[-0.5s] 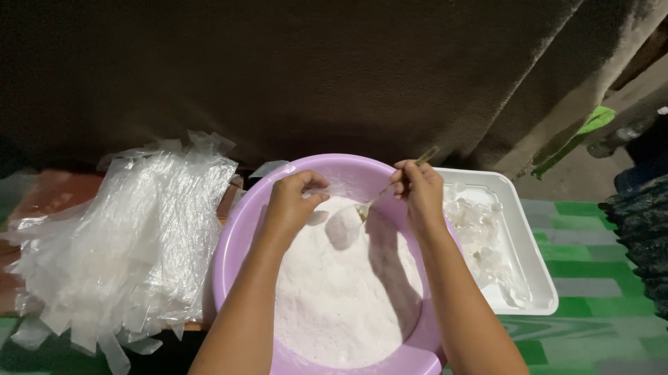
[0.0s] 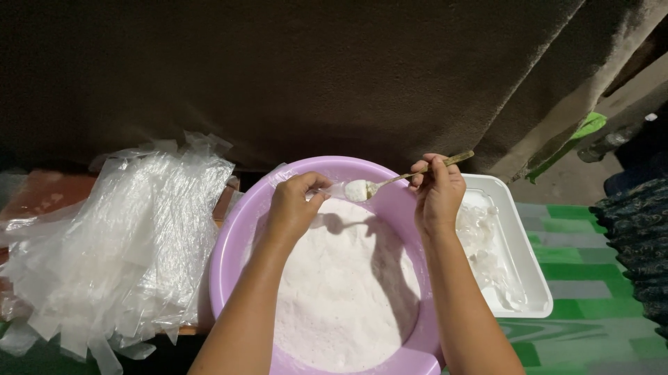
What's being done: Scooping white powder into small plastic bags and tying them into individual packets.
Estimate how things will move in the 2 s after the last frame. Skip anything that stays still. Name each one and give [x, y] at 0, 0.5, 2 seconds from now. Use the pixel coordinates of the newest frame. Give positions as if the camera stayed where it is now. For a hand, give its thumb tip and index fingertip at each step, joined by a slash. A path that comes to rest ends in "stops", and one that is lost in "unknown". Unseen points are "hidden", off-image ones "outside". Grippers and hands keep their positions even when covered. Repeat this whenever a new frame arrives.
metal spoon: [410, 174] [400, 175] [372, 195]
left hand: [327, 197]/[330, 186] [334, 199]/[335, 181] [317, 194]/[316, 166]
right hand: [437, 156]/[429, 156] [419, 159]/[412, 159] [374, 179]/[369, 187]

